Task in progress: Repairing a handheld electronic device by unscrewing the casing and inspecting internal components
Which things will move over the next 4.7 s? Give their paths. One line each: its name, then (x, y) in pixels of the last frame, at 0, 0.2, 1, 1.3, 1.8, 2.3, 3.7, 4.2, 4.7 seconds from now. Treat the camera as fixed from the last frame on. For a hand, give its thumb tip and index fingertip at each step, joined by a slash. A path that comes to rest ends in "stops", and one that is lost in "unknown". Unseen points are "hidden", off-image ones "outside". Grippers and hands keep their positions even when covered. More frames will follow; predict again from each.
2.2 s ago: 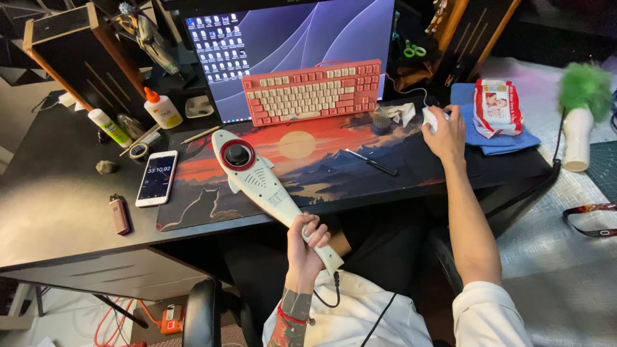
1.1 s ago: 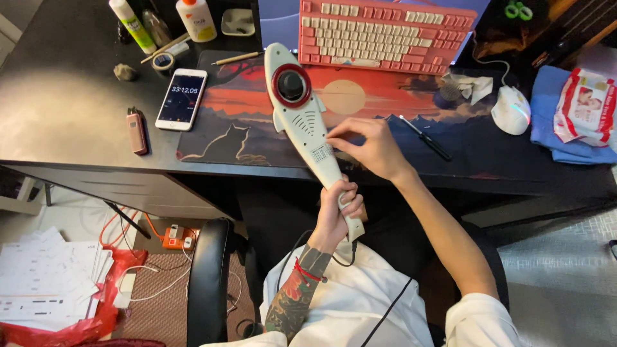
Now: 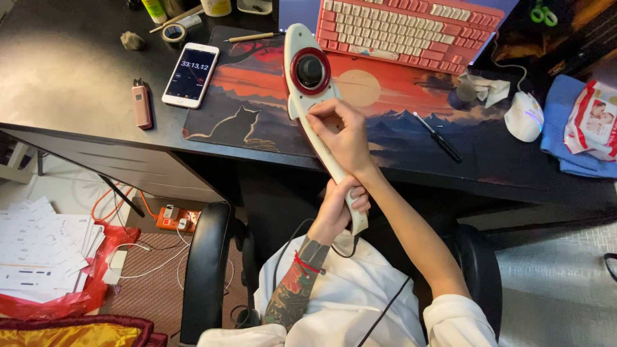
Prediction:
white and red handheld massager: (316, 123) (313, 122) (314, 131) (318, 132) (313, 132) (311, 132) (335, 147) (341, 167) (332, 169)
left hand: (364, 185)/(352, 177) (372, 179)/(366, 179) (339, 197)/(337, 203) (338, 198)/(337, 206) (338, 198)/(337, 204) (339, 197)/(338, 200) (353, 169)/(362, 172) (354, 173)/(344, 153) (336, 158)/(322, 143)
right hand: (308, 117)/(311, 113) (303, 117)/(307, 115) (330, 114)/(328, 108) (371, 107)/(363, 111) (356, 129)/(357, 128) (331, 236)/(330, 221) (371, 256)/(356, 263) (362, 273)/(352, 276) (355, 266)/(348, 265)

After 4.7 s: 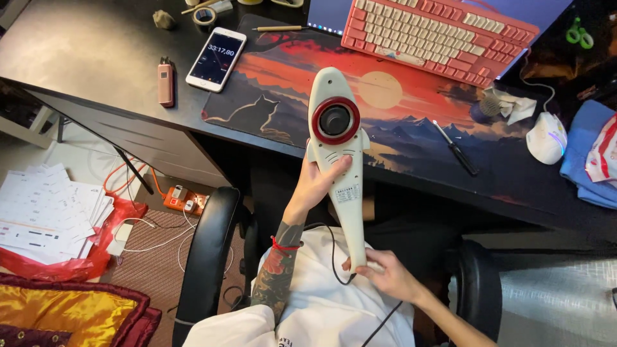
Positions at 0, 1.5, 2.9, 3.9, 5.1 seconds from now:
white and red handheld massager: (342, 169) (326, 170) (343, 170) stops
black-handled screwdriver: (455, 148) (455, 148) (455, 148) (389, 174) (352, 162)
left hand: (348, 158)/(335, 142) (337, 152)/(330, 147) (354, 159)/(327, 137) (353, 162)/(330, 145) (346, 165)/(327, 141)
right hand: (354, 267)/(347, 266) (358, 160)/(357, 156) (326, 147)/(328, 140) (395, 183)/(391, 170) (367, 174)/(366, 175)

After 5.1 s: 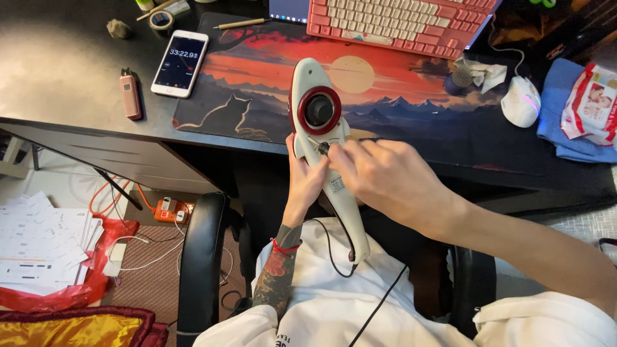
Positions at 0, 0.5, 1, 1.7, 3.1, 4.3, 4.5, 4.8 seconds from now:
white and red handheld massager: (329, 160) (330, 159) (334, 160) (335, 160) (338, 149) (350, 102) stops
black-handled screwdriver: (330, 149) (334, 145) (338, 148) (339, 147) (363, 133) (375, 64) (379, 64) (381, 69)
left hand: (327, 153)/(306, 132) (335, 149)/(307, 130) (334, 153)/(307, 131) (339, 151)/(308, 132) (345, 136)/(317, 117) (358, 86)/(331, 83) (361, 86)/(332, 87) (363, 88)/(332, 86)
right hand: (345, 159)/(344, 160) (352, 154)/(347, 160) (331, 163)/(359, 158) (365, 156)/(353, 147) (385, 152)/(370, 140) (362, 72)/(389, 67) (370, 80)/(383, 43) (370, 68)/(397, 76)

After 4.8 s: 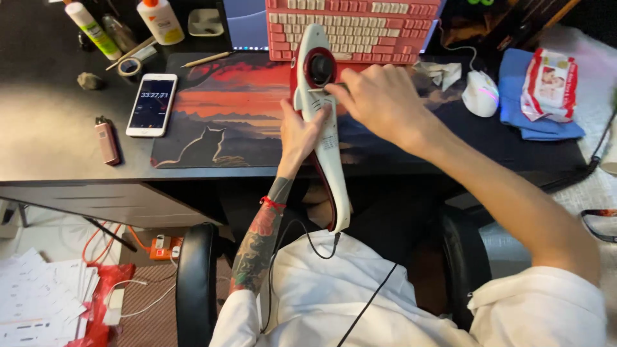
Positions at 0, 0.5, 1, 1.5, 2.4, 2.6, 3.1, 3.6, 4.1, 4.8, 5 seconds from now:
white and red handheld massager: (323, 121) (324, 121) (322, 122) (322, 125) (323, 127) (322, 123) (323, 125) (321, 124) (311, 121) (307, 119) (307, 117)
black-handled screwdriver: (337, 89) (338, 89) (342, 86) (344, 91) (342, 92) (341, 89) (341, 93) (385, 62) (372, 113) (353, 132) (353, 132)
left hand: (329, 106)/(301, 107) (329, 108)/(301, 108) (328, 106)/(300, 110) (327, 108)/(299, 111) (329, 110)/(300, 113) (327, 109)/(299, 111) (329, 109)/(300, 110) (325, 109)/(299, 110) (323, 100)/(305, 96) (315, 98)/(304, 100) (315, 95)/(305, 98)
right hand: (329, 88)/(355, 92) (331, 90)/(351, 83) (336, 99)/(341, 66) (337, 100)/(354, 74) (351, 102)/(354, 88) (332, 98)/(349, 82) (335, 104)/(344, 84) (393, 63)/(406, 64) (375, 117)/(387, 112) (312, 144)/(311, 129) (312, 143)/(310, 128)

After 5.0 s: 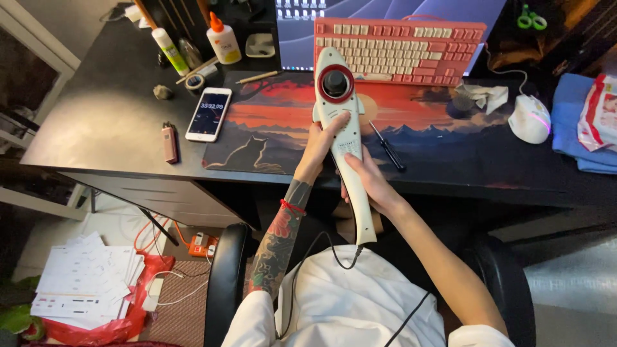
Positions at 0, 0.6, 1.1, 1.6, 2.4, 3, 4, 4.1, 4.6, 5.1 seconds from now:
white and red handheld massager: (342, 130) (348, 128) (343, 130) (332, 123) (337, 117) (341, 114) stops
left hand: (352, 111)/(342, 113) (359, 113)/(346, 126) (348, 114)/(338, 125) (349, 112)/(337, 119) (356, 117)/(350, 112) (319, 132)/(323, 91) (286, 132)/(281, 114) (287, 133)/(281, 114) (286, 144)/(278, 125) (259, 146)/(252, 125)
right hand: (345, 155)/(345, 142) (350, 152)/(351, 141) (344, 151)/(345, 140) (337, 147)/(355, 137) (368, 110)/(409, 77) (372, 114)/(412, 89) (369, 123)/(422, 77) (340, 131)/(367, 99) (289, 141)/(277, 118) (283, 142)/(280, 122)

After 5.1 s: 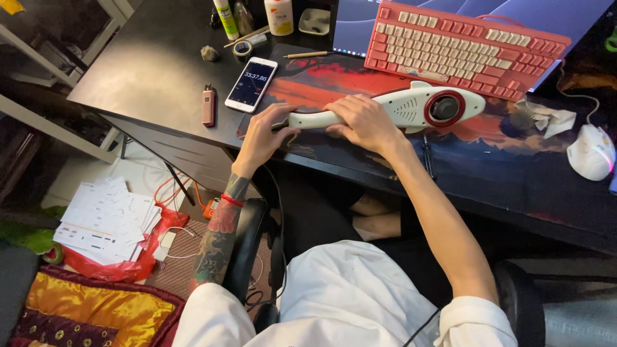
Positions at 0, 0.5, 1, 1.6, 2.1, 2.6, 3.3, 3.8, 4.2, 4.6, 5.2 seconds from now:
left hand: (300, 129)/(298, 106) (303, 133)/(302, 112) (296, 134)/(302, 105) (296, 126)/(304, 112) (303, 127)/(304, 115) (302, 127)/(303, 118) (298, 129)/(298, 117) (297, 133)/(299, 119) (298, 141)/(297, 122) (299, 138)/(298, 121) (303, 137)/(301, 123)
right hand: (325, 130)/(326, 108) (328, 130)/(327, 109) (331, 129)/(329, 107) (331, 132)/(329, 109) (328, 135)/(327, 115) (317, 106)/(331, 122) (314, 112)/(322, 119) (314, 116)/(324, 118) (314, 116)/(322, 117) (317, 108)/(325, 114) (306, 112)/(318, 125)

